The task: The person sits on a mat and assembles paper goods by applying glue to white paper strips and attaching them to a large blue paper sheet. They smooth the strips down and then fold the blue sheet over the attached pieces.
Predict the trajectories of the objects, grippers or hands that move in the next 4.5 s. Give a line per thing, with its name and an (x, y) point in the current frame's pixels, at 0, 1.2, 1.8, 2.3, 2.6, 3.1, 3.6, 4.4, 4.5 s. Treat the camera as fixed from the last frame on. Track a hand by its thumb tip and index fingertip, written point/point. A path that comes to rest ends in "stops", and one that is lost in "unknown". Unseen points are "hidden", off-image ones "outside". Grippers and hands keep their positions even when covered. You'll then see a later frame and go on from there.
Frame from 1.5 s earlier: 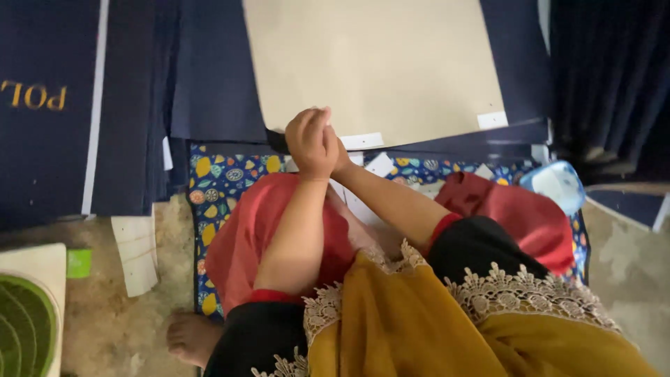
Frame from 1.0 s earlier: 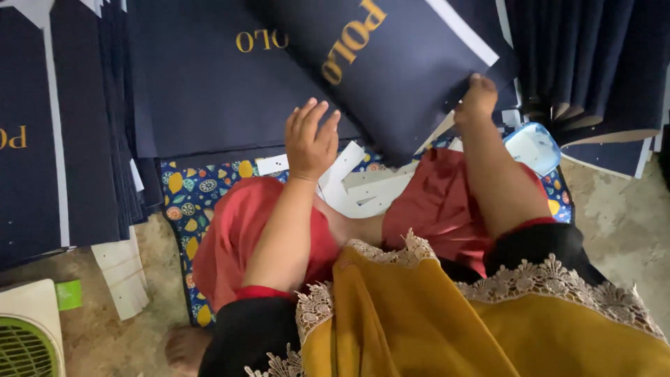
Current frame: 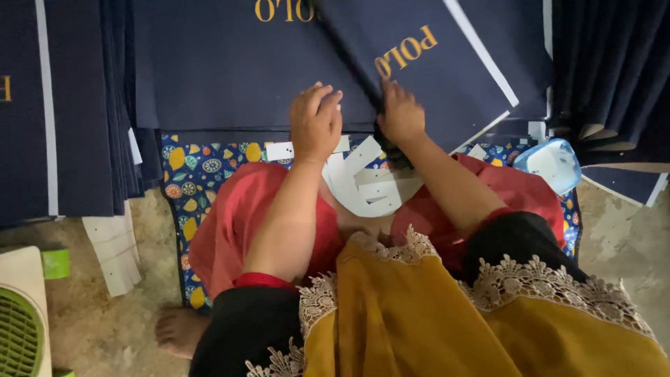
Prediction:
navy POLO paper sheet with white strips attached: (429, 68) (362, 77) (366, 76) (367, 76) (364, 76) stops
left hand: (333, 104)/(340, 94) (327, 116)/(340, 91) (335, 113)/(350, 87) (346, 115)/(346, 88) (339, 106)/(321, 84) (321, 101)/(302, 80) (336, 107)/(301, 80) (341, 111)/(309, 78) (340, 113)/(302, 78)
right hand: (384, 114)/(386, 79) (417, 114)/(412, 91) (415, 112)/(410, 95) (414, 113)/(408, 94) (412, 113)/(406, 94) (402, 117)/(407, 90) (388, 127)/(392, 99) (364, 126)/(367, 100) (368, 125)/(365, 103)

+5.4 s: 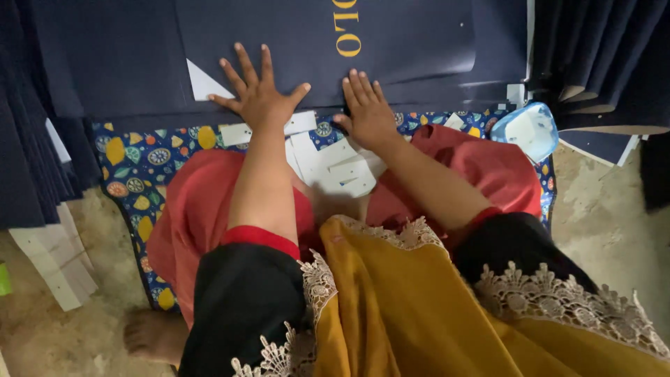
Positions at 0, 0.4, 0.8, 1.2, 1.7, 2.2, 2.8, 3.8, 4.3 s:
navy POLO paper sheet with white strips attached: (330, 40) (335, 44) (331, 42) (328, 45) (330, 41) (336, 22) (346, 16) (166, 74) (35, 136)
left hand: (309, 85)/(262, 46) (309, 86)/(263, 47) (309, 86)/(263, 46) (301, 82)/(261, 47) (250, 66)/(209, 59) (262, 67)/(218, 59) (334, 95)/(319, 89) (47, 190)/outside (20, 211)/outside
right hand: (335, 115)/(345, 79) (408, 91)/(431, 61) (404, 87)/(436, 63) (287, 123)/(309, 80) (404, 94)/(429, 68) (418, 100)/(436, 82) (345, 106)/(345, 105) (350, 78)/(349, 67) (136, 139)/(124, 105)

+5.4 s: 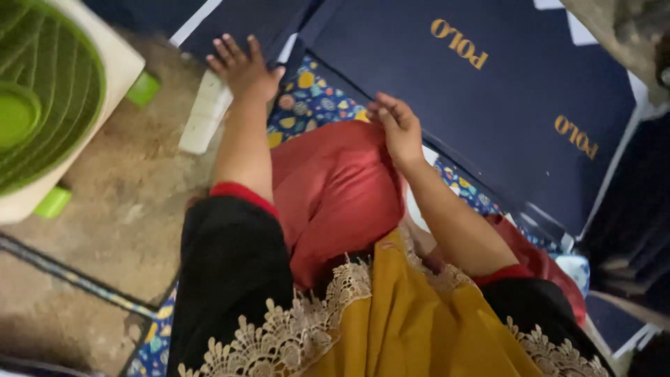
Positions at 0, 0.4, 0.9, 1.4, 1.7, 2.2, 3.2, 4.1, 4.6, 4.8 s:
navy POLO paper sheet with cream back: (476, 94) (476, 94) (476, 94) (476, 94) (482, 110) (525, 116) (530, 54) (466, 98) (466, 102) (461, 106)
left hand: (280, 72)/(253, 37) (441, 132)/(455, 103) (457, 173)/(474, 151) (441, 167)/(463, 156) (441, 151)/(456, 145) (533, 197)/(571, 174) unknown
right hand: (384, 111)/(381, 99) (519, 209)/(520, 201) (473, 207)/(464, 210) (478, 205)/(468, 208) (477, 199)/(468, 203) (557, 182)/(522, 188) (571, 191)/(595, 182) (483, 189)/(486, 173) (478, 193)/(488, 175) (478, 195)/(485, 181)

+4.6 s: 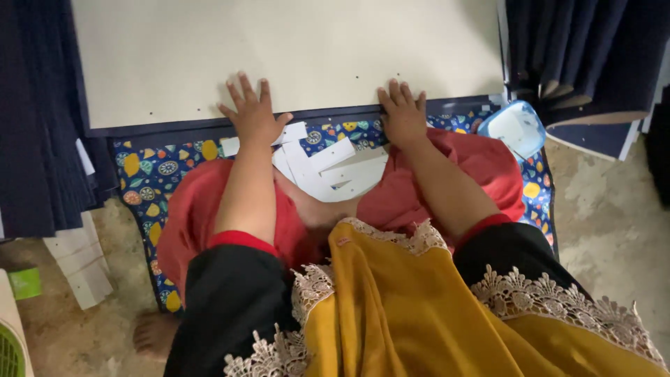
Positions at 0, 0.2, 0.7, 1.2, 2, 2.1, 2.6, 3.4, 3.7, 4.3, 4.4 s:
navy POLO paper sheet with cream back: (291, 50) (289, 58) (284, 78) (285, 79) (287, 79) (285, 81) (292, 77) (285, 81) (280, 85) stops
left hand: (294, 116)/(268, 79) (311, 124)/(307, 94) (283, 126)/(297, 105) (279, 128)/(298, 111) (331, 132)/(330, 112) (332, 132)/(330, 112) (347, 126)/(351, 125) (346, 122)/(350, 124) (366, 125)/(368, 128) (372, 115)/(373, 112) (371, 116)/(372, 112)
right hand: (383, 116)/(379, 91) (383, 118)/(379, 101) (399, 125)/(409, 105) (399, 117)/(393, 113) (357, 124)/(353, 120) (355, 125)/(351, 119) (362, 116)/(354, 110) (367, 124)/(360, 105) (402, 127)/(396, 102) (392, 115)/(387, 112) (392, 121)/(389, 109)

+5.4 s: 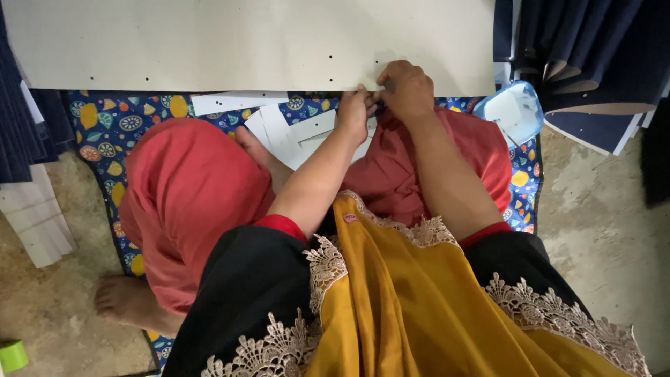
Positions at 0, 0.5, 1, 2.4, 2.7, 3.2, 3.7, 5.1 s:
navy POLO paper sheet with cream back: (256, 44) (296, 35) (300, 31) (290, 57) (273, 46) stops
white paper strips with punched holes: hidden hidden hidden (316, 135) (316, 135) (335, 130) (321, 143) (337, 119)
left hand: (363, 86)/(368, 82) (344, 76)/(343, 76) (131, 71)/(131, 76) (223, 77)/(199, 52) (282, 128)/(290, 107) (278, 127)/(283, 127) (310, 120)/(312, 111) (331, 134)/(333, 121)
right hand: (381, 94)/(383, 84) (407, 67)/(412, 64) (405, 77)/(401, 65) (374, 93)/(372, 77) (343, 132)/(344, 116) (386, 127)/(383, 113) (333, 144)/(342, 137) (355, 105)/(357, 89)

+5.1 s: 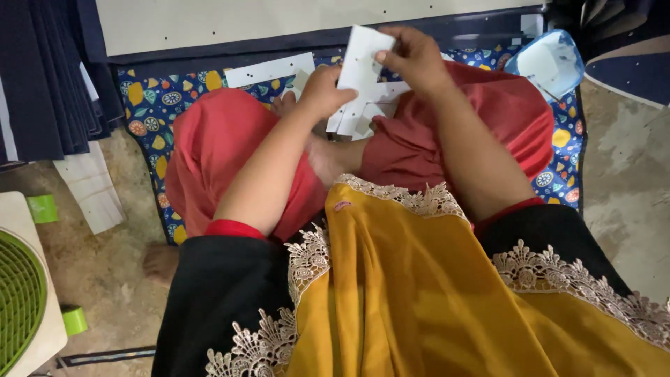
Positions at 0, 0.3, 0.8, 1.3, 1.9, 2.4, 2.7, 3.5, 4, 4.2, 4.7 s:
white paper strips with punched holes: (359, 75) (358, 24) (331, 3) (328, 3) (333, 11) (335, 7) (353, 10) stops
thin glue applicator stick: (544, 86) (544, 86) (544, 86) (544, 86) (544, 86) (544, 86) (545, 88) (545, 93) (555, 85) (560, 94) (573, 101)
left hand: (353, 93)/(355, 81) (346, 64)/(329, 30) (336, 72)/(332, 31) (341, 69)/(336, 26) (341, 70)/(330, 30) (342, 73)/(335, 31) (345, 73)/(340, 34) (347, 80)/(345, 43) stops
right hand: (376, 57)/(377, 41) (385, 16)/(387, 19) (349, 38)/(342, 39) (344, 54)/(347, 37) (351, 50)/(348, 36) (348, 50)/(346, 35) (417, 15)/(421, 2) (548, 107)/(553, 95) (556, 85)/(561, 81) (568, 95)/(569, 91) (588, 102)/(587, 100)

